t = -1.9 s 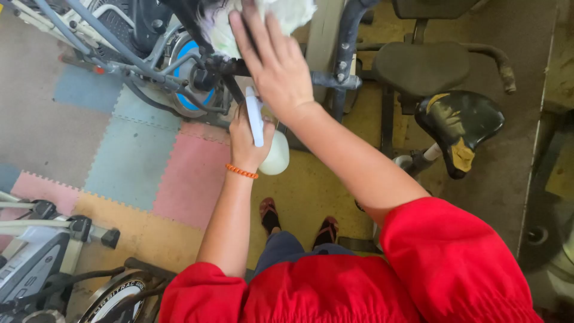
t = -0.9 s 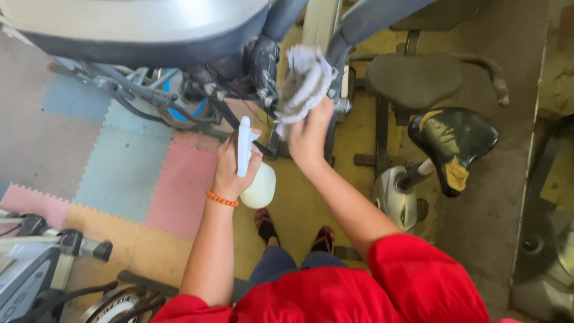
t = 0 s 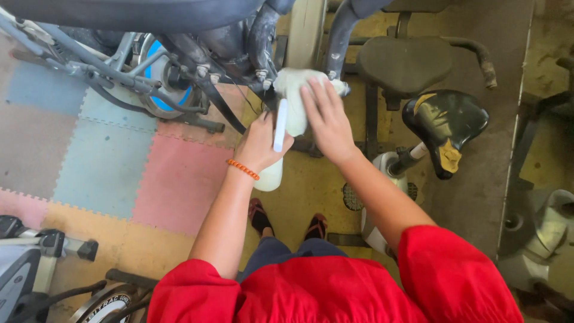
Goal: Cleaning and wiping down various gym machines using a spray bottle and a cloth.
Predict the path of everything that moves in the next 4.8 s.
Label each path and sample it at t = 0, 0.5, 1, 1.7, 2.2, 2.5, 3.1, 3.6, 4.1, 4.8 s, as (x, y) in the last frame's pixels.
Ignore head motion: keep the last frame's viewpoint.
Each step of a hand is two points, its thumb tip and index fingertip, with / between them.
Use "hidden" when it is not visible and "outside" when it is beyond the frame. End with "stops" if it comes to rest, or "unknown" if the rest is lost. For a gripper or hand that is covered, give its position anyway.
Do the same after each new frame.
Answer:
white spray bottle: (272, 157) (273, 170) (297, 147) (293, 161) (283, 169) (282, 165) (282, 166) (260, 142) (272, 137) (274, 138)
fluffy pale cleaning cloth: (300, 94) (299, 87) (348, 48) (332, 96) (320, 85) (339, 69) (338, 100) (326, 99) (319, 115) (311, 116)
left hand: (288, 136)/(280, 122) (286, 151)/(287, 133) (316, 118)/(309, 113) (309, 138)/(306, 120) (296, 148)/(296, 132) (299, 145)/(299, 128) (299, 148)/(298, 140) (278, 132)/(278, 123) (289, 128)/(287, 122) (290, 134)/(291, 121)
right hand: (318, 106)/(300, 87) (307, 105)/(298, 81) (360, 74)/(362, 29) (346, 119)/(331, 101) (336, 101)/(315, 88) (327, 88)/(337, 67) (332, 114)/(334, 99) (308, 114)/(321, 98) (310, 126)/(316, 118) (300, 129)/(312, 120)

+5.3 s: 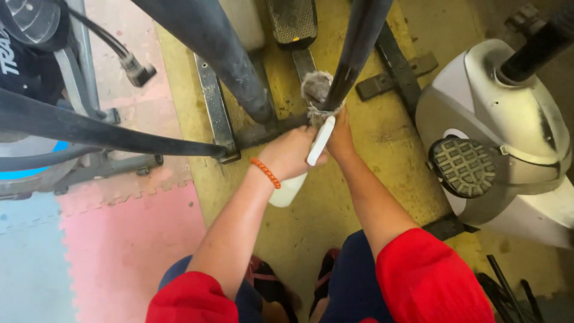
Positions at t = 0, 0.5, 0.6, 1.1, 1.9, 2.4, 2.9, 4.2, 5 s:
white spray bottle: (298, 170) (309, 114) (301, 113) (268, 167) (234, 145) (226, 143) (233, 166) (245, 176) (180, 194)
fluffy pale cleaning cloth: (320, 97) (327, 97) (328, 97) (334, 97) (238, 22) (268, 25) (261, 20) hidden (197, 101)
left hand: (322, 155)/(313, 143) (334, 93)/(321, 37) (325, 94)/(311, 40) (273, 159)/(269, 130) (242, 133)/(233, 100) (242, 107)/(215, 97) (250, 142)/(232, 127) (251, 159)/(248, 138) (180, 160)/(183, 145)
right hand: (319, 121)/(336, 97) outside (373, 21)/outside (338, 112)/(357, 99) (227, 8)/outside (247, 77)/(261, 43) (235, 66)/(226, 60) unknown

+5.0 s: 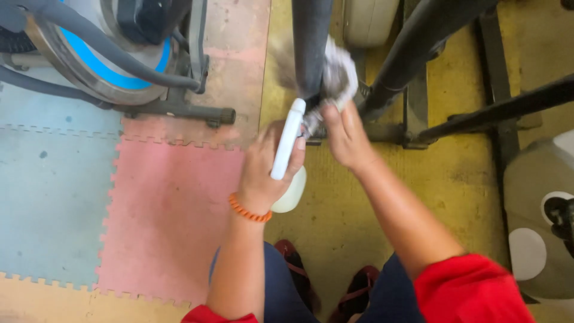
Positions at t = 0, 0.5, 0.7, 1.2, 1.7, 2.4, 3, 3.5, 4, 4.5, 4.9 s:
white spray bottle: (286, 169) (257, 139) (285, 155) (284, 152) (277, 157) (283, 191) (422, 202) outside hidden hidden hidden
fluffy pale cleaning cloth: (325, 83) (306, 96) (301, 100) (287, 50) outside (307, 130) (414, 173) outside outside hidden hidden
left hand: (308, 136)/(302, 122) (283, 100)/(268, 58) (304, 117)/(297, 109) (300, 122)/(287, 96) (296, 131)/(281, 94) (305, 157)/(299, 135) (463, 194)/(451, 160) outside unknown

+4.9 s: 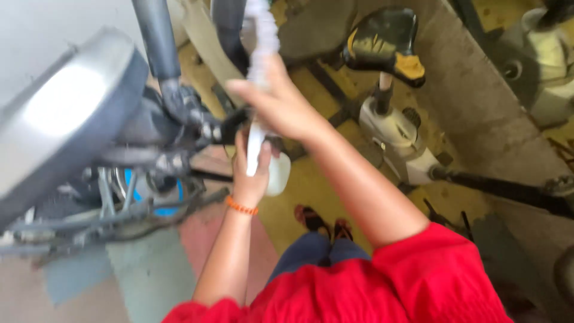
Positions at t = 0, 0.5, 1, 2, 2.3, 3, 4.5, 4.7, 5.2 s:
white spray bottle: (268, 164) (255, 139) (276, 127) (294, 103) (311, 84) (296, 81) (290, 93) (288, 97) (288, 101)
fluffy pale cleaning cloth: (260, 45) (226, 76) (277, 73) outside outside outside outside outside outside
left hand: (268, 148)/(256, 131) (249, 117)/(243, 112) (268, 109)/(252, 105) (289, 77)/(264, 72) (317, 45)/(299, 50) (294, 44)/(283, 28) (290, 51)/(269, 17) (287, 50)/(277, 21) (289, 52)/(262, 18)
right hand: (241, 93)/(254, 47) (219, 91)/(211, 66) (282, 93)/(263, 57) outside outside outside outside (231, 20)/(223, 15) (231, 25)/outside

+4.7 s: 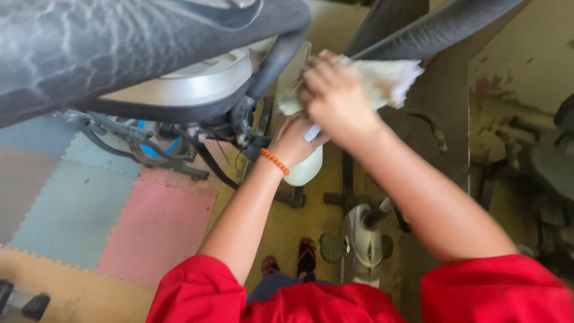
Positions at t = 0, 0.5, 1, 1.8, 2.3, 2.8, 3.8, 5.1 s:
white spray bottle: (304, 159) (302, 161) (302, 152) (308, 156) (282, 204) (258, 191) (250, 201) (240, 205)
fluffy pale cleaning cloth: (363, 83) (368, 91) (395, 81) (440, 65) (318, 135) (261, 103) (203, 131) (253, 117)
left hand: (330, 130)/(339, 108) (329, 132)/(331, 98) (323, 127)/(327, 112) (332, 136)/(329, 116) (299, 191)/(297, 164) (271, 168)/(259, 140) (266, 178)/(259, 152) (256, 184)/(252, 157)
right hand: (308, 86)/(306, 80) (305, 89)/(320, 54) unknown

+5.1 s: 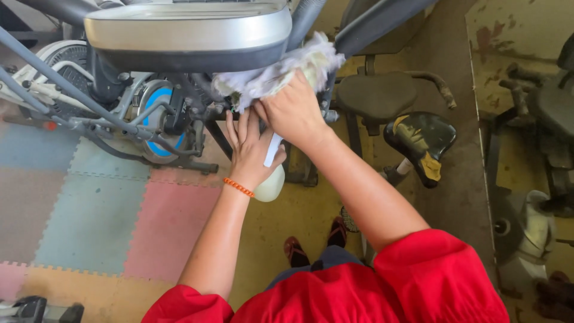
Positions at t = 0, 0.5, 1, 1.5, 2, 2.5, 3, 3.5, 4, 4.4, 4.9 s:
white spray bottle: (270, 171) (308, 201) (358, 180) (378, 155) (388, 145) (376, 147) (388, 166) (381, 160) (386, 149) (390, 155) (400, 156)
fluffy pale cleaning cloth: (280, 74) (347, 153) (409, 162) (422, 123) (422, 134) (437, 119) (443, 157) (432, 119) (422, 124) (442, 130) (452, 155)
left hand: (282, 149)/(276, 123) (318, 187)/(315, 166) (369, 166)/(369, 152) (396, 148)/(391, 140) (395, 144)/(393, 127) (383, 142)/(380, 127) (398, 163)/(392, 153) (387, 163)/(388, 146) (391, 148)/(391, 132) (397, 155)/(397, 138) (409, 156)/(409, 142)
right hand: (254, 98)/(265, 99) (357, 146)/(345, 145) (411, 156)/(414, 156) (399, 137)/(401, 119) (399, 146)/(405, 124) (418, 109)/(427, 105) (436, 169)/(447, 157) (407, 121)/(412, 109) (397, 116)/(403, 116) (427, 133)/(450, 125) (442, 165)/(451, 159)

